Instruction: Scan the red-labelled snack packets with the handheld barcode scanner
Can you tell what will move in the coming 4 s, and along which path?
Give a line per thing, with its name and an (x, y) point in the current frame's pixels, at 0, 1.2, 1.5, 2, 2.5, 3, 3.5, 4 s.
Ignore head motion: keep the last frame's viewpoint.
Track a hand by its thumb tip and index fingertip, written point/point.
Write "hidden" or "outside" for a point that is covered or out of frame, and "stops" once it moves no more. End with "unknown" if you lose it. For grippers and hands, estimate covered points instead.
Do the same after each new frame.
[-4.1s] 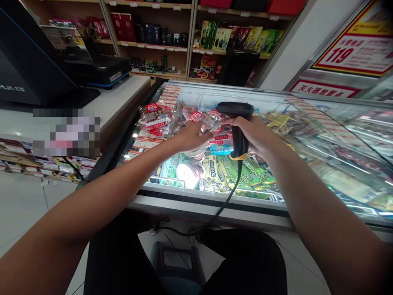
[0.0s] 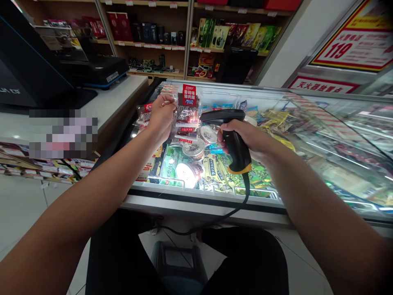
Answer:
black and yellow barcode scanner: (232, 137) (254, 117) (259, 112) (234, 119) (225, 137) (230, 134) (241, 125) (240, 127)
red-labelled snack packet: (187, 107) (181, 113) (181, 113) hidden hidden hidden hidden hidden
red-labelled snack packet: hidden hidden (226, 118) (205, 115) (180, 93) (182, 97) (184, 119) (182, 117)
left hand: (176, 105)/(172, 100) (198, 137)/(199, 136) (208, 123)/(204, 122) (206, 119)/(201, 105) (179, 102)/(178, 89) (179, 106)/(179, 94) (183, 122)/(185, 112) (210, 137)/(209, 130)

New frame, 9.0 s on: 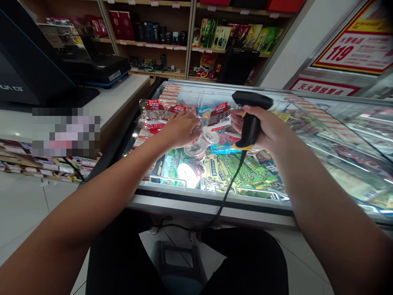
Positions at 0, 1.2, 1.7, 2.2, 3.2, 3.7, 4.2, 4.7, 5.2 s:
black and yellow barcode scanner: (251, 117) (242, 133) (253, 124) (259, 118) (251, 124) (253, 129) (254, 126) (247, 126) (238, 131)
red-labelled snack packet: (219, 118) (189, 93) (182, 114) (180, 111) hidden hidden hidden hidden hidden
red-labelled snack packet: hidden hidden (233, 127) (233, 127) (196, 95) (195, 93) (189, 92) (184, 113) (189, 109)
left hand: (202, 132)/(200, 128) (183, 99)/(182, 90) (175, 109)/(173, 96) (206, 136)/(208, 130) (197, 111)/(199, 82) (189, 104)/(193, 82) (184, 106)/(185, 82) (179, 114)/(176, 105) (172, 106)/(159, 104)
right hand: (241, 109)/(239, 109) (225, 124)/(230, 132) unknown

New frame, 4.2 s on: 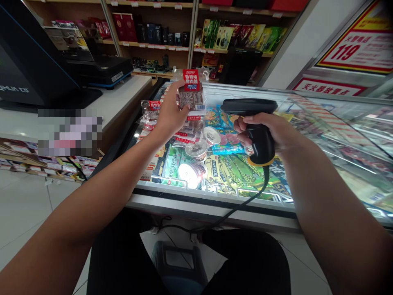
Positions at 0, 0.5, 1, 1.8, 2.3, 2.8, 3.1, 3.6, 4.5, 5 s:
black and yellow barcode scanner: (257, 127) (249, 127) (240, 131) (235, 130) (235, 130) (235, 130) (235, 130) (235, 130) (180, 91) hidden
red-labelled snack packet: (191, 93) (185, 113) (191, 110) (191, 110) (191, 110) (191, 110) (191, 110) (191, 110) (191, 110) (192, 115)
left hand: (185, 106)/(187, 82) (181, 114)/(178, 105) (174, 107)/(161, 105) (204, 105)/(194, 62) (212, 111)/(207, 73) (163, 76)/(174, 111) (162, 70)/(178, 112) (218, 111)/(215, 134) (187, 78)/(191, 93) unknown
right hand: (243, 121)/(243, 129) (234, 120)/(235, 123) (224, 124)/(225, 122) (233, 118)/(252, 82) (232, 115)/(250, 77) (324, 73)/(277, 119) (308, 74)/(274, 120) (220, 139)/(232, 139) (212, 119)/(206, 116) (195, 114)/(205, 126)

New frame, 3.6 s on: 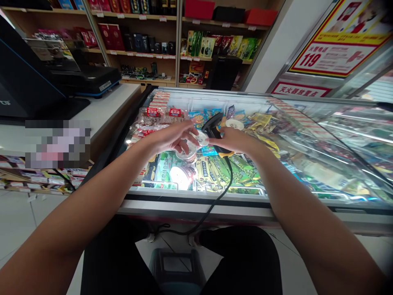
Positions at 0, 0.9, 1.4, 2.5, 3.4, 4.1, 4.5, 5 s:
black and yellow barcode scanner: (214, 131) (164, 100) hidden (185, 121) (178, 121) (184, 123) (175, 117) (174, 118)
red-labelled snack packet: hidden hidden hidden hidden (188, 128) (201, 109) (214, 121) (215, 122)
red-labelled snack packet: (175, 116) (175, 116) (177, 122) (204, 102) (209, 121) hidden hidden hidden
left hand: (200, 117)/(200, 137) (170, 89)/(175, 101) unknown
right hand: (206, 141)/(217, 140) (195, 124)/(191, 121) (181, 120)/(192, 130) (215, 106)/(209, 107) (190, 119)/(193, 128) (209, 112)/(210, 116) (225, 118)/(226, 121) (206, 132)/(208, 121)

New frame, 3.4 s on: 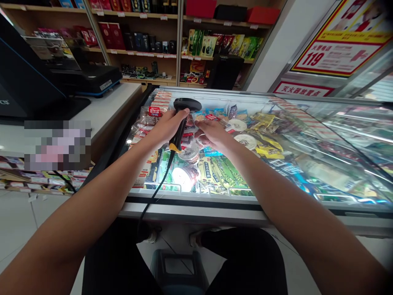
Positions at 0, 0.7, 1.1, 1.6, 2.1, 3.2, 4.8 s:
black and yellow barcode scanner: (182, 121) (188, 124) (179, 117) (177, 118) (182, 123) (191, 127) (191, 131)
red-labelled snack packet: (192, 128) (205, 109) (217, 121) (218, 122) hidden hidden hidden
left hand: (190, 107)/(191, 120) (195, 107)/(194, 124) (188, 101)/(187, 114) (185, 104)/(184, 112) (192, 112)/(189, 122) (200, 108)/(202, 128) (199, 115)/(200, 125)
right hand: (193, 119)/(196, 128) (213, 112)/(214, 116) (228, 118)/(230, 121) (209, 132)/(211, 121) (196, 121)/(199, 131) (223, 105)/(223, 118) (212, 113)/(215, 117)

